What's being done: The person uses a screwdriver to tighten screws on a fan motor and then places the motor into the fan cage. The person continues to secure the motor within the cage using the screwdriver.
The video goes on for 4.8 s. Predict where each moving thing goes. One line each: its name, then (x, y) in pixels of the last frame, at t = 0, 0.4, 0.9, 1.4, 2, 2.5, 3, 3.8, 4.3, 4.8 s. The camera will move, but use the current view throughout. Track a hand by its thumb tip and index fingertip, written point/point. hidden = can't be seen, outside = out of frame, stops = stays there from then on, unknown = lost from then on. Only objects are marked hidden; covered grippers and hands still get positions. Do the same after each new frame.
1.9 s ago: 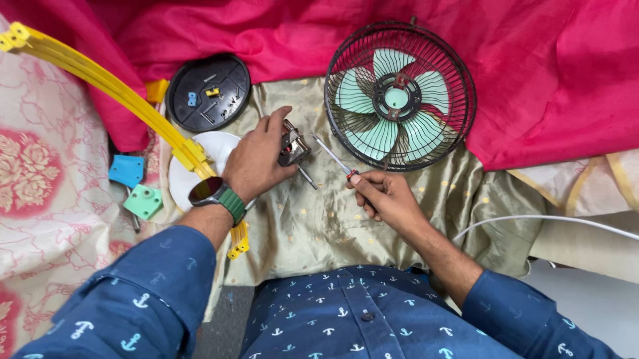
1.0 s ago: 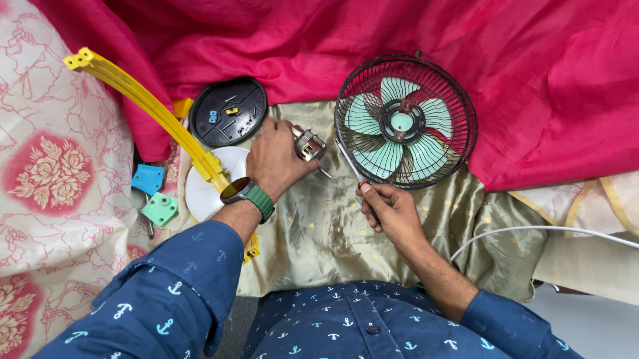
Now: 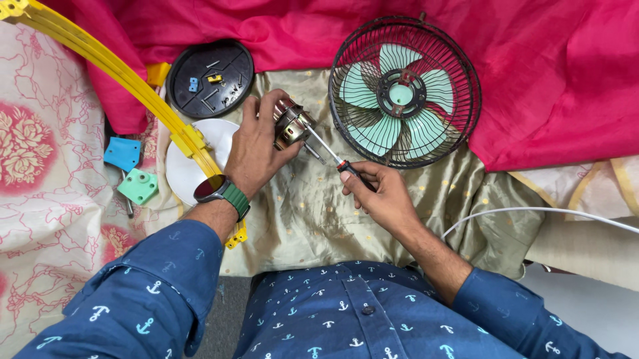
left hand: (298, 147)/(283, 97) (297, 153)/(285, 110) (297, 151)/(283, 107) (298, 149)/(287, 107) stops
right hand: (344, 177)/(342, 173) (342, 176)/(342, 171) (339, 179)/(340, 171) (338, 178)/(348, 161) (339, 183)/(355, 173) (330, 187)/(347, 171) (338, 178)/(338, 178) (335, 182)/(340, 180) (342, 176)/(335, 181) (343, 176)/(343, 176)

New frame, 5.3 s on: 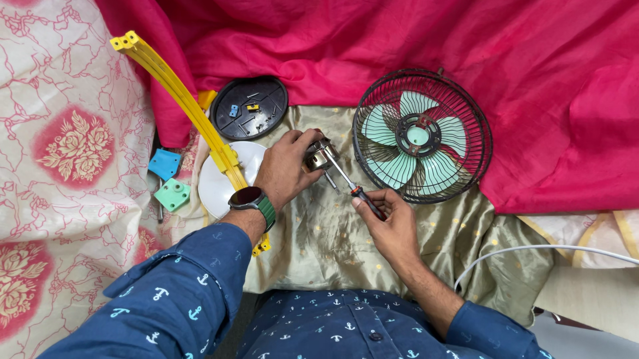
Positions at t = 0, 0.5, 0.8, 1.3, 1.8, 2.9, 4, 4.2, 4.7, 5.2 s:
right hand: (356, 201)/(363, 199) (350, 209)/(364, 199) (361, 199)/(356, 204) (359, 203)/(364, 199) (359, 207)/(373, 198) (359, 202)/(363, 198) (361, 204)/(359, 206) (353, 215)/(360, 203) (359, 211)/(368, 187) (356, 212)/(359, 183)

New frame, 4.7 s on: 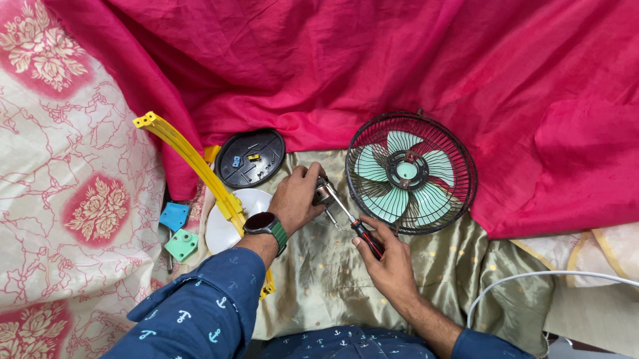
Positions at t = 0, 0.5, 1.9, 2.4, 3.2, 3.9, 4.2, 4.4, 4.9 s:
metal fan motor: (323, 190) (322, 190) (316, 193) (317, 194) (303, 188) (302, 194) (302, 199) stops
screwdriver with red and black handle: (354, 223) (353, 225) (348, 228) (348, 229) (356, 231) (368, 229) (352, 231) (349, 232) (346, 232)
left hand: (321, 208)/(318, 174) (320, 209)/(320, 173) (318, 212)/(318, 173) (318, 212)/(319, 174) (307, 208)/(289, 161) (306, 212)/(288, 178) (305, 221)/(292, 179) (307, 225)/(306, 181) (307, 223)/(301, 183)
right hand: (357, 241)/(363, 217) (354, 243)/(354, 214) (347, 242)/(346, 216) (348, 245)/(344, 218) (356, 250)/(355, 221) (366, 245)/(367, 220) (357, 248)/(351, 221) (353, 247)/(349, 221) (350, 246)/(345, 220)

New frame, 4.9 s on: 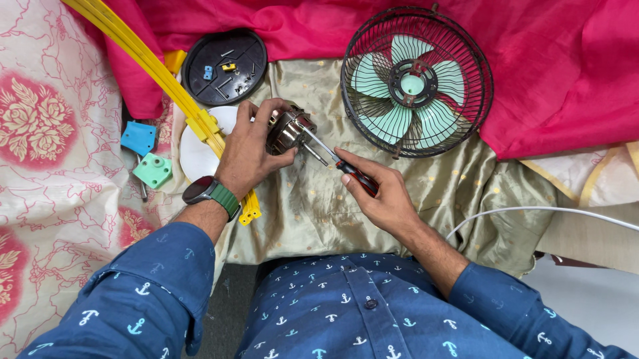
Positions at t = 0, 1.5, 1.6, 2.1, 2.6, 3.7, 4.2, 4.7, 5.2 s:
right hand: (343, 179)/(337, 150) (336, 180)/(351, 159) (343, 178)/(360, 164) (346, 178)/(361, 166) (346, 170)/(350, 153) (332, 173)/(329, 144) (335, 172)/(328, 150) (337, 170)/(328, 150) (342, 174)/(336, 147)

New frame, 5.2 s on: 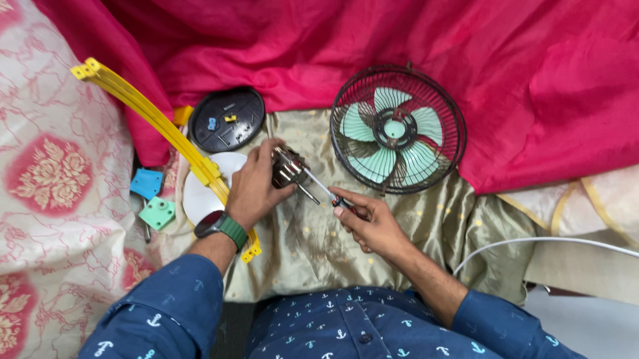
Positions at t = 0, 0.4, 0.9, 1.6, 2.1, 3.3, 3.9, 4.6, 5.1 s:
screwdriver with red and black handle: (334, 198) (343, 203) (350, 198) (336, 198) stops
left hand: (293, 189)/(279, 143) (294, 186)/(272, 139) (290, 182)/(268, 142) (286, 193)/(289, 146) (289, 195)/(292, 152) stops
right hand: (337, 214)/(331, 189) (342, 218)/(340, 193) (349, 213)/(349, 189) (340, 216)/(337, 187) (338, 216)/(335, 188) (339, 219)/(342, 191) (341, 212)/(346, 211) (339, 214)/(346, 206) (336, 219)/(352, 203)

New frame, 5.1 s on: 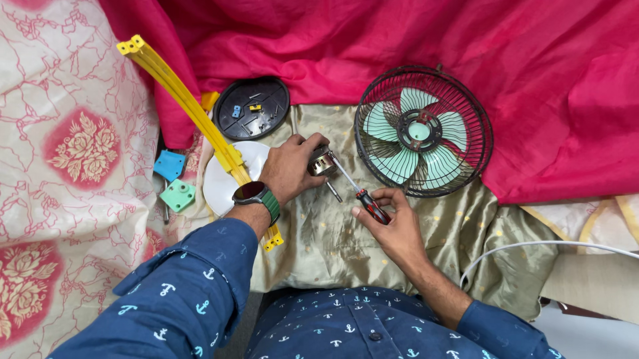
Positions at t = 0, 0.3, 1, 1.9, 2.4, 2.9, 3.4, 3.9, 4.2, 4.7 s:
left hand: (324, 181)/(323, 143) (324, 181)/(324, 142) (322, 184)/(326, 141) (316, 189)/(326, 144) (317, 184)/(312, 133) (317, 187)/(318, 140) (316, 185)/(325, 139) stops
right hand: (359, 211)/(375, 197) (371, 202)/(369, 205) (365, 204)/(368, 195) (362, 209)/(371, 189) (361, 210)/(370, 190) (365, 204)/(373, 186) (359, 207)/(363, 186) (359, 205)/(361, 183) (360, 205)/(360, 185) (359, 208)/(364, 189)

